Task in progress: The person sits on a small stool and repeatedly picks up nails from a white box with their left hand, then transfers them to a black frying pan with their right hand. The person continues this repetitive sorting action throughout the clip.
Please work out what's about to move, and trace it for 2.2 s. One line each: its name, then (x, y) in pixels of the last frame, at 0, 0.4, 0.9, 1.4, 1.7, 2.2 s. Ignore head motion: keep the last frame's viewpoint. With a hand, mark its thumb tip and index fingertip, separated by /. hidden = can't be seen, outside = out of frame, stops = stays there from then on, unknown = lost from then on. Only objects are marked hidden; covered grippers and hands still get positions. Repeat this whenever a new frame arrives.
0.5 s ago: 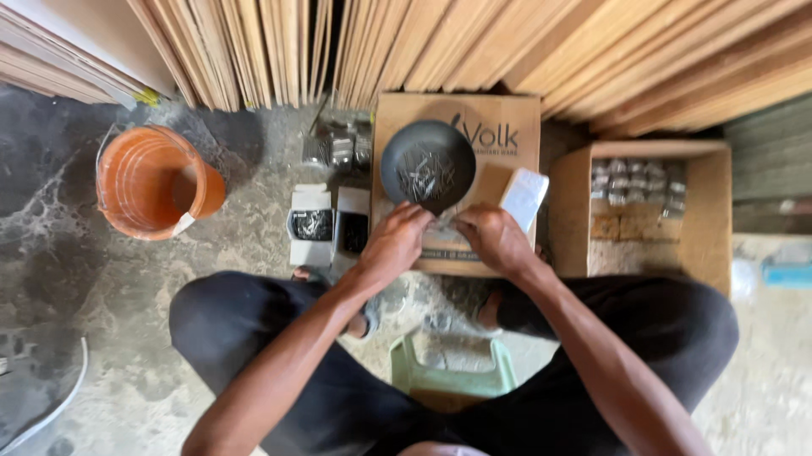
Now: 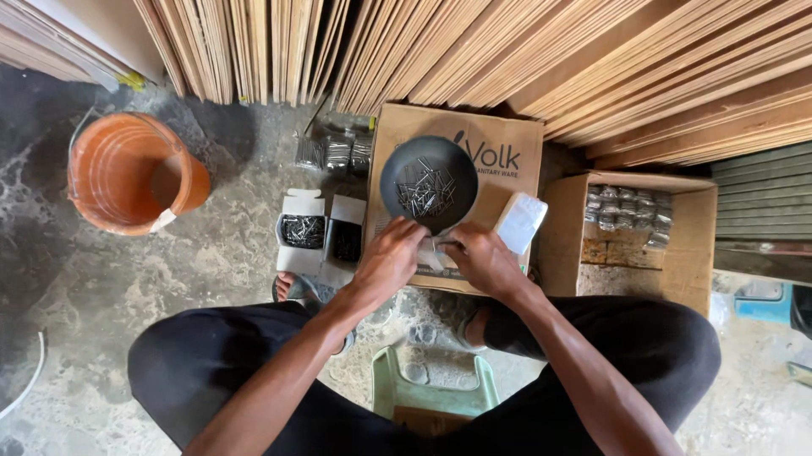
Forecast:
left hand: (414, 243)/(426, 242) (421, 250)/(427, 251) (432, 252)/(431, 255) (442, 266)/(437, 255) (439, 262)/(438, 254) (430, 259)/(427, 257)
right hand: (444, 249)/(445, 245) (450, 253)/(450, 247) (448, 258)/(448, 252) (448, 260)/(456, 258) (443, 262)/(446, 258) (446, 258)/(450, 254)

